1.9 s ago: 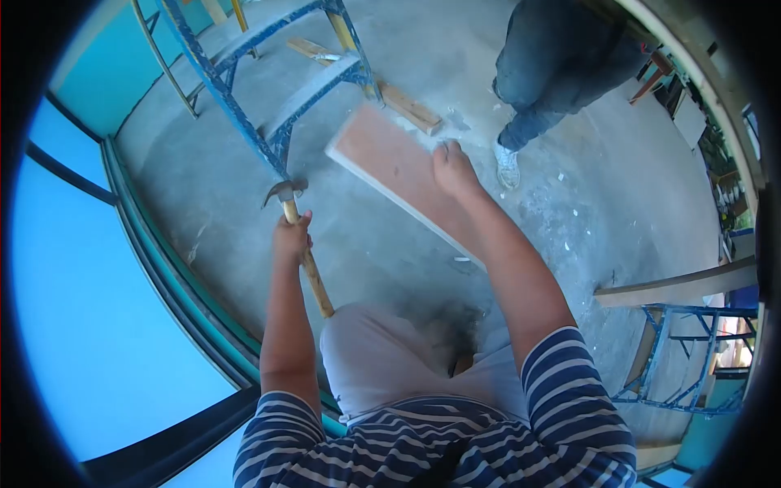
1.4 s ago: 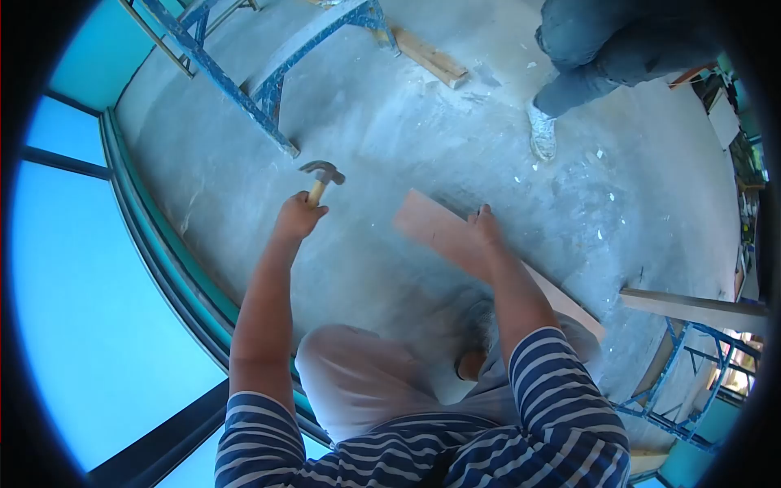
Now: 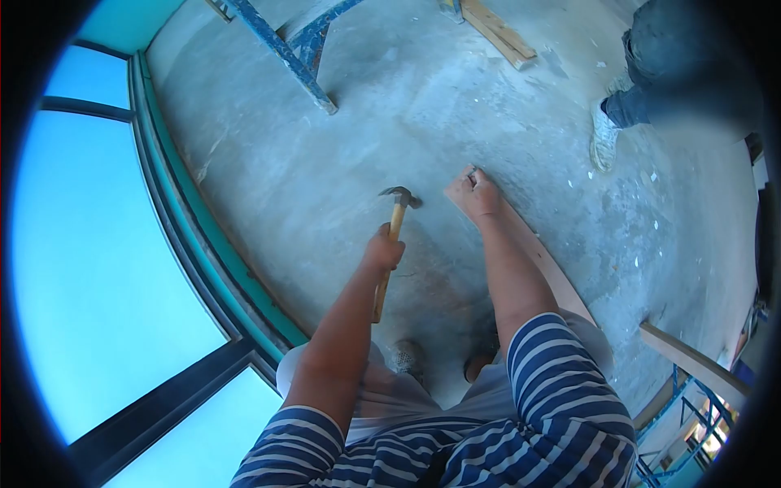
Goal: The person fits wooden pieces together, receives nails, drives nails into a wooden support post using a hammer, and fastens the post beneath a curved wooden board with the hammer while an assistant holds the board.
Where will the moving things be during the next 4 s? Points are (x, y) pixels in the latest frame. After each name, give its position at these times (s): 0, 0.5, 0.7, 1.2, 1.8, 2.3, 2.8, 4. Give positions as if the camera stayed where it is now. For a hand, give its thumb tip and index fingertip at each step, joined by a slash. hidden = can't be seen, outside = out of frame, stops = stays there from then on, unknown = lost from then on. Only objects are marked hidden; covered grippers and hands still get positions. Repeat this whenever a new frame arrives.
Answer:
claw hammer with wooden handle: (393, 232) (404, 215) (417, 203) (449, 194) (449, 187) (445, 192) (461, 199) (443, 188)
reddish-brown wooden support plank: (530, 250) (530, 250) (531, 248) (534, 248) (534, 249) (546, 264) stops
left hand: (402, 242)/(392, 226) (408, 232)/(397, 216) (421, 220)/(410, 202) (447, 214)/(435, 195) (446, 210)/(433, 197) (441, 211)/(430, 202) (443, 210)/(438, 195) (439, 212)/(432, 201)
right hand: (465, 177)/(471, 175) (465, 176)/(469, 178) (465, 176)/(469, 178) (462, 179)/(464, 177) (460, 182)/(465, 178) (465, 213)/(501, 183) stops

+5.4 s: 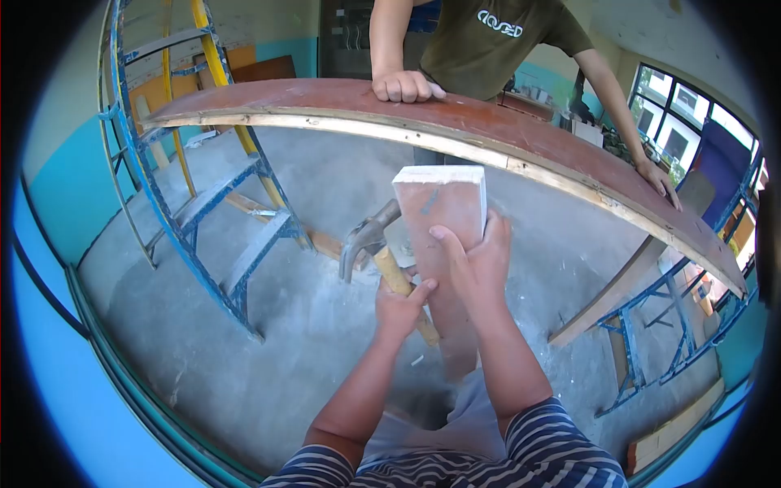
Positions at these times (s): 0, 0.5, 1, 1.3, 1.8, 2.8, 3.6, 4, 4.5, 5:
claw hammer with wooden handle: (388, 266) (374, 235) (372, 229) (364, 226) (366, 231) (375, 255) (363, 281) (327, 362) (372, 276) (306, 397)
reddish-brown wooden support plank: (449, 274) (442, 243) (436, 238) (429, 235) (427, 240) (428, 240) (441, 243) (431, 247) stops
left hand: (433, 282)/(411, 279) (417, 245)/(396, 247) (409, 239)/(390, 243) (403, 235)/(386, 242) (401, 239)/(386, 243) (392, 271)/(381, 256) (395, 295)/(380, 251) (389, 329)/(383, 289) (398, 309)/(385, 289) (386, 349)/(381, 312)
right hand: (435, 231)/(484, 211) (456, 184)/(469, 188) (456, 188)/(465, 185) (447, 186)/(458, 182) (442, 187)/(458, 181) (455, 190)/(513, 143) stops

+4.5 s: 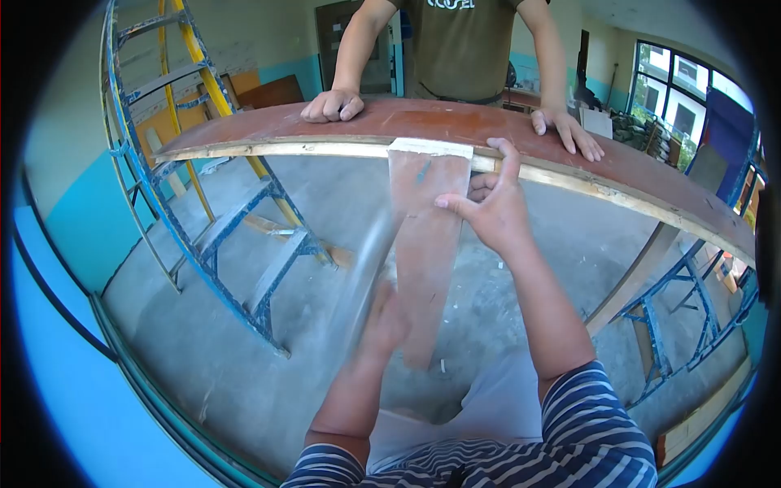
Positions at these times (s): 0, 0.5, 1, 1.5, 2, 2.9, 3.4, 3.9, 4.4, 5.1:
claw hammer with wooden handle: (366, 287) (304, 397) (386, 250) (290, 362) (386, 240) (284, 398) (391, 250) (255, 382) (397, 228) (387, 230)
left hand: (389, 316)/(382, 299) (375, 354)/(373, 320) (384, 302)/(379, 301) (355, 324)/(366, 314) (386, 284)/(380, 280) (359, 320)/(357, 311) (399, 268)/(393, 275) (380, 275)/(375, 273) (383, 278)/(379, 270) (390, 265)/(390, 261)

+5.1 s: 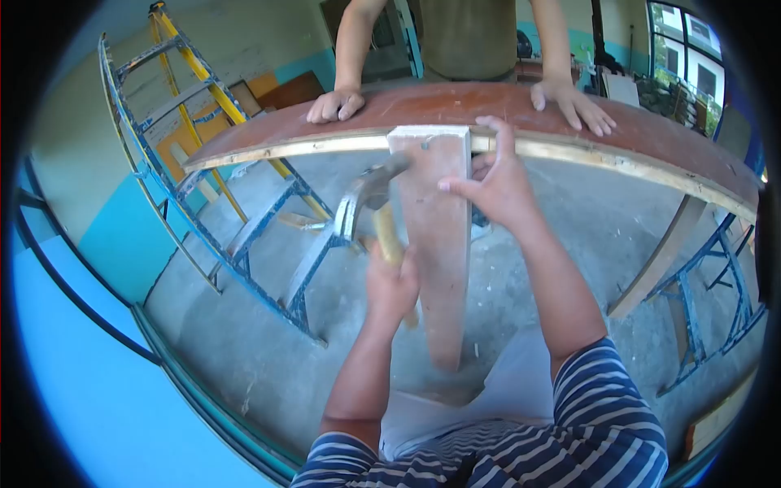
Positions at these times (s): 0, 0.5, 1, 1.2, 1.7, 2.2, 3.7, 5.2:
claw hammer with wooden handle: (386, 226) (291, 349) (406, 230) (369, 310) (404, 265) (406, 260) (380, 293) (489, 335)
reddish-brown wooden support plank: (439, 250) (438, 242) (443, 244) (436, 245) (442, 235) (443, 233) (446, 244) (446, 244)
left hand: (391, 260)/(392, 255) (385, 269)/(389, 265) (413, 245)/(407, 251) (407, 287)/(401, 288) (437, 276)/(428, 283) (431, 269)/(421, 275) (398, 299)/(397, 299) (494, 344)/(485, 336)
right hand: (446, 184)/(484, 124) (446, 183)/(485, 124) (448, 180)/(485, 122) (449, 181)/(486, 120) (496, 155)/(499, 109) (466, 150)/(501, 111) (461, 159)/(494, 112) (633, 346)/(635, 348)

